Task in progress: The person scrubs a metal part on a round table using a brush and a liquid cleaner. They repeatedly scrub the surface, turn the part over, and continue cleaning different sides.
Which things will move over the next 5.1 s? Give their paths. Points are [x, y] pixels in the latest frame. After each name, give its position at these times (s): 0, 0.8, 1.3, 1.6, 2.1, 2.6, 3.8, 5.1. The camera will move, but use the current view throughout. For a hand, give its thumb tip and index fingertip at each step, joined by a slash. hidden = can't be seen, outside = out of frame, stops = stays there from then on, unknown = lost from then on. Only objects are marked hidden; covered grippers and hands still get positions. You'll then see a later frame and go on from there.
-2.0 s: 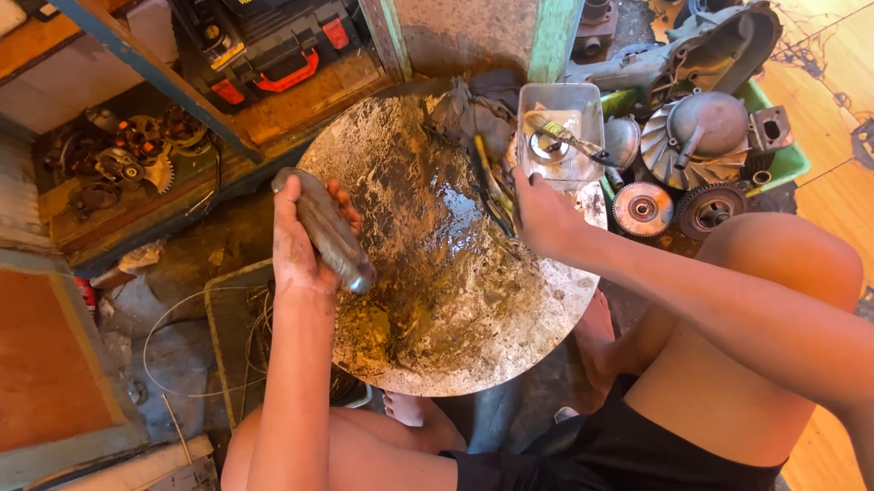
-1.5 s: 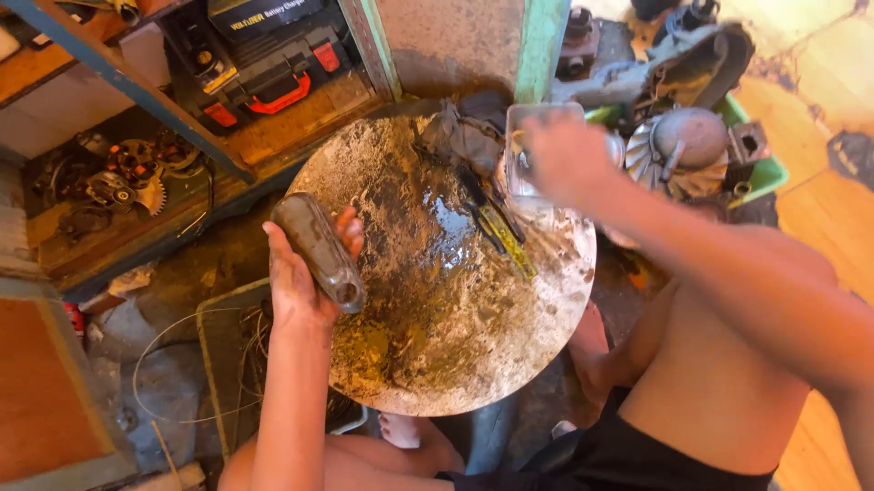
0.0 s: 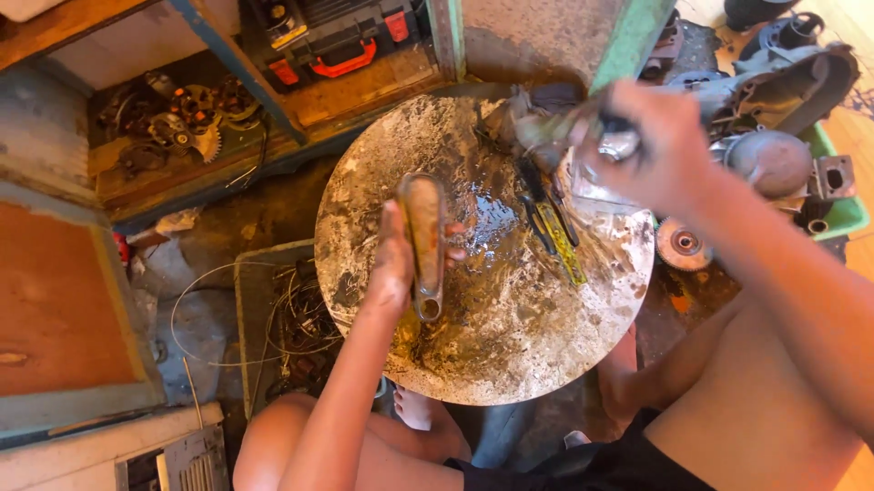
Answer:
oblong metal cover: [426, 245] [441, 255] [427, 249] [423, 236] [413, 239] [415, 239] [416, 234] [436, 235]
dark-handled paintbrush: [574, 128] [505, 200] [503, 180] [474, 290] [465, 330] [459, 320] [455, 295] [637, 136]
left hand: [388, 201]/[429, 186] [414, 212]/[450, 211] [402, 191]/[447, 209] [398, 184]/[438, 209] [388, 187]/[437, 206] [399, 184]/[441, 201] [399, 185]/[405, 182] [414, 197]/[448, 197]
right hand: [580, 121]/[592, 135] [511, 216]/[498, 212] [513, 204]/[508, 200] [486, 298]/[476, 301] [484, 342]/[476, 347] [479, 318]/[459, 326] [473, 313]/[465, 309] [651, 138]/[631, 137]

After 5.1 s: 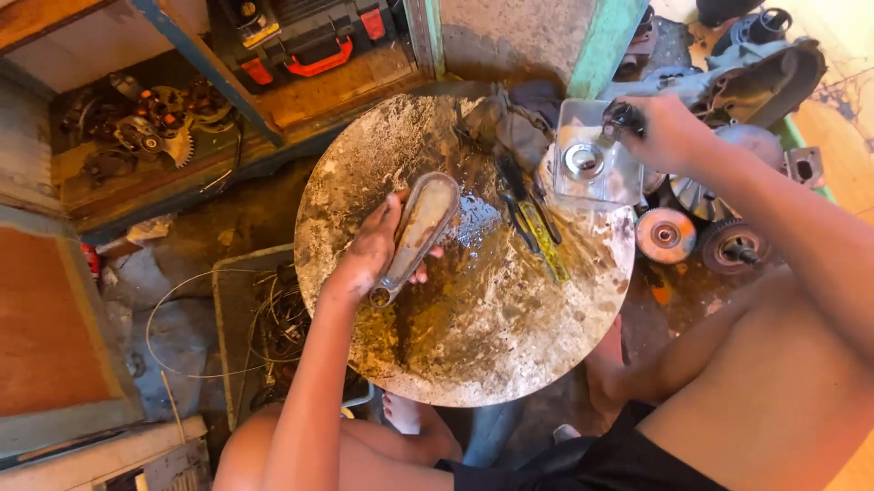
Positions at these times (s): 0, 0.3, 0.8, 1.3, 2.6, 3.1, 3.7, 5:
oblong metal cover: [418, 236] [416, 233] [394, 233] [388, 238] [369, 215] [390, 233] [376, 241] [391, 242]
dark-handled paintbrush: [615, 128] [585, 99] [436, 295] [432, 329] [450, 235] [468, 154] [493, 118] [618, 68]
left hand: [393, 199]/[429, 196] [404, 211]/[415, 188] [344, 191]/[375, 206] [317, 232]/[362, 203] [329, 192]/[390, 191] [373, 207]/[403, 190] [381, 243]/[395, 200] [345, 188]/[402, 192]
right hand: [628, 130]/[609, 129] [596, 91]/[586, 91] [451, 299]/[428, 300] [441, 343]/[418, 337] [463, 236]/[450, 231] [476, 137]/[474, 139] [514, 105]/[511, 99] [619, 80]/[609, 70]

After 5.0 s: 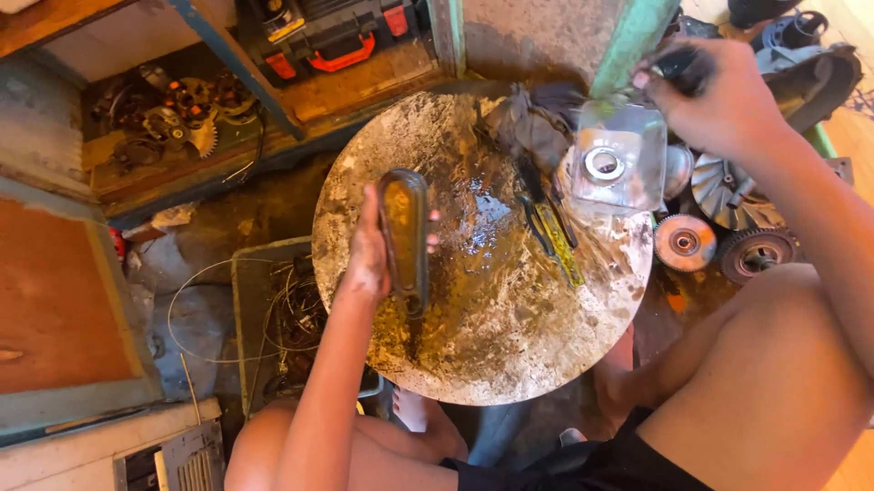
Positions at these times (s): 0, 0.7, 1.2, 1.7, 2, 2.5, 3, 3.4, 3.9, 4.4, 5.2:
oblong metal cover: [407, 241] [414, 245] [411, 246] [411, 239] [401, 231] [382, 224] [375, 223] [371, 222] [370, 229] [369, 233] [399, 228]
dark-handled paintbrush: [645, 79] [463, 214] [467, 217] [446, 229] [440, 288] [444, 282] [461, 231] [533, 149] [630, 130] [663, 120] [431, 290]
left hand: [364, 187]/[419, 193] [373, 187]/[428, 200] [362, 189]/[429, 204] [368, 186]/[406, 192] [355, 192]/[409, 201] [329, 193]/[392, 195] [316, 193]/[381, 182] [307, 190]/[368, 183] [304, 195]/[370, 181] [304, 197]/[372, 188] [350, 181]/[405, 181]
right hand: [645, 91]/[635, 81] [471, 240]/[452, 238] [474, 239]/[460, 241] [461, 258]/[447, 257] [445, 301]/[431, 302] [444, 298]/[432, 297] [466, 240]/[452, 234] [533, 131]/[538, 127] [636, 119]/[626, 115] [655, 112]/[670, 110] [460, 304]/[436, 305]

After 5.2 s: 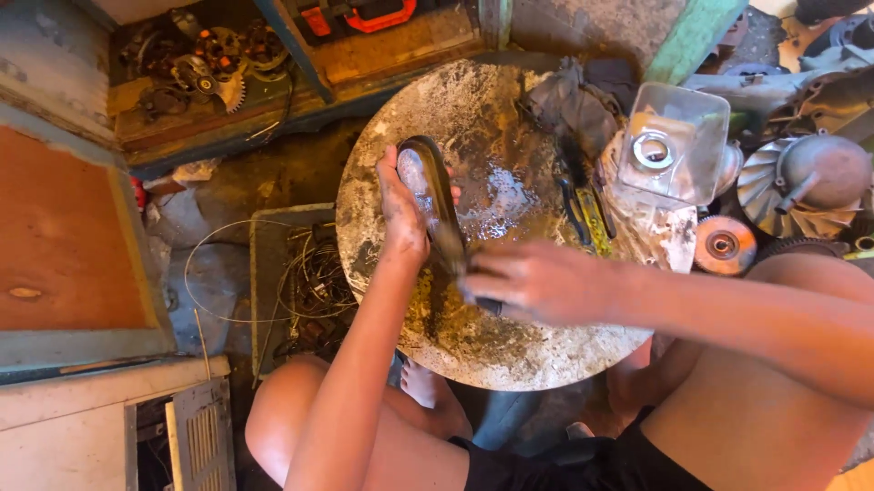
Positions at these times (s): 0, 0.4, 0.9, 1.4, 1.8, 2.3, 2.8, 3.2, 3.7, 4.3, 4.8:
oblong metal cover: [433, 203] [444, 215] [442, 220] [445, 218] [446, 229] [444, 233] [411, 206] [418, 202] [411, 207] [430, 206] [457, 206]
dark-handled paintbrush: [467, 270] [473, 204] [484, 200] [482, 204] [478, 226] [495, 208] [482, 238] [475, 216] [667, 67] [723, 101] [525, 181]
left hand: [388, 148]/[443, 154] [402, 150]/[445, 151] [402, 158]/[440, 170] [405, 155]/[452, 158] [424, 154]/[471, 158] [417, 143]/[428, 159] [368, 140]/[427, 154] [366, 134]/[418, 137] [345, 147]/[419, 164] [373, 143]/[438, 160] [400, 167]/[426, 138]
right hand: [496, 287]/[470, 286] [491, 224]/[475, 227] [486, 224]/[482, 219] [489, 226]/[479, 221] [499, 247]/[481, 263] [498, 232]/[486, 222] [494, 228]/[481, 219] [486, 209]/[476, 208] [652, 65]/[657, 62] [722, 105]/[731, 110] [533, 187]/[520, 187]

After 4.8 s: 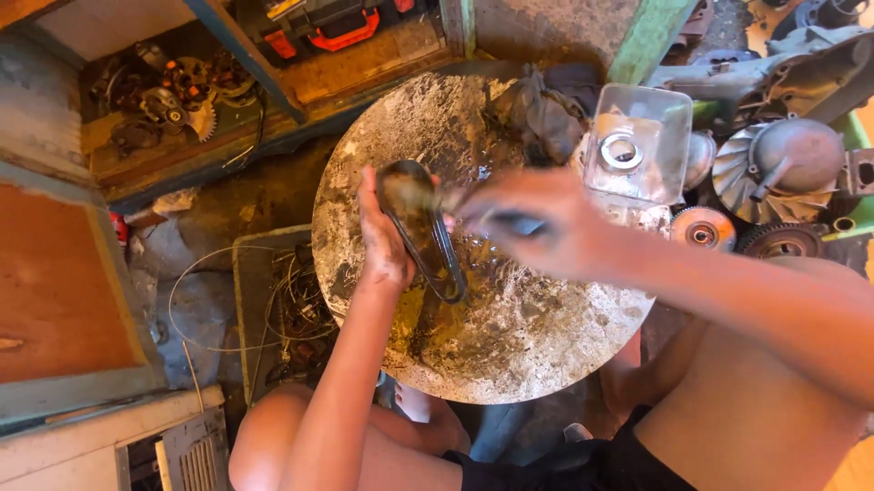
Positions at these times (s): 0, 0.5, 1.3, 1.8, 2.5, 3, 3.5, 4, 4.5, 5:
oblong metal cover: [422, 230] [405, 237] [386, 220] [381, 224] [379, 225] [368, 219] [389, 228] [380, 236] [388, 233] [430, 245]
dark-handled paintbrush: [471, 211] [443, 249] [444, 268] [452, 247] [458, 246] [463, 257] [440, 294] [670, 75] [672, 114] [470, 200]
left hand: [356, 201]/[387, 164] [334, 177]/[381, 177] [323, 186]/[387, 177] [305, 194]/[368, 181] [313, 186]/[377, 180] [299, 183]/[362, 175] [330, 182]/[385, 182] [316, 196]/[361, 193] [325, 191]/[382, 188] [375, 183]/[431, 188]
right hand: [481, 216]/[465, 218] [469, 262]/[443, 272] [460, 293]/[442, 290] [465, 275]/[444, 272] [466, 249]/[451, 244] [464, 260]/[453, 256] [451, 312]/[440, 307] [655, 69]/[668, 63] [668, 107]/[678, 116] [477, 196]/[466, 198]

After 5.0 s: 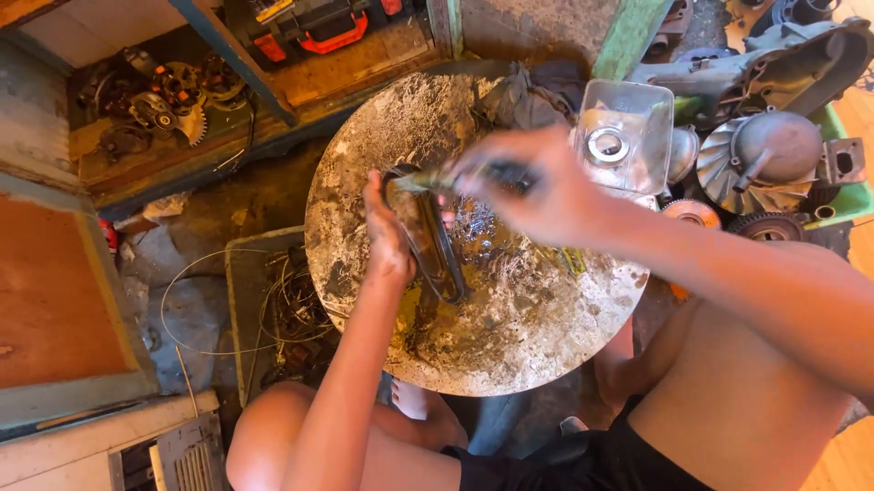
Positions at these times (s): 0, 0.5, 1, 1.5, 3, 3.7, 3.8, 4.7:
oblong metal cover: [425, 233] [418, 236] [397, 228] [368, 215] [391, 237] [402, 244] [407, 245] [411, 239]
dark-handled paintbrush: [464, 179] [444, 217] [433, 253] [439, 276] [428, 292] [439, 221] [435, 250] [447, 189]
left hand: [370, 171]/[425, 176] [366, 172]/[418, 182] [340, 177]/[391, 171] [296, 184]/[358, 171] [339, 170]/[401, 187] [367, 168]/[408, 172] [384, 163]/[408, 169] [362, 168]/[394, 158]
right hand: [471, 175]/[461, 177] [452, 237]/[444, 235] [446, 267]/[439, 269] [450, 291]/[443, 292] [447, 303]/[430, 305] [449, 245]/[449, 244] [441, 269]/[440, 267] [447, 186]/[443, 181]

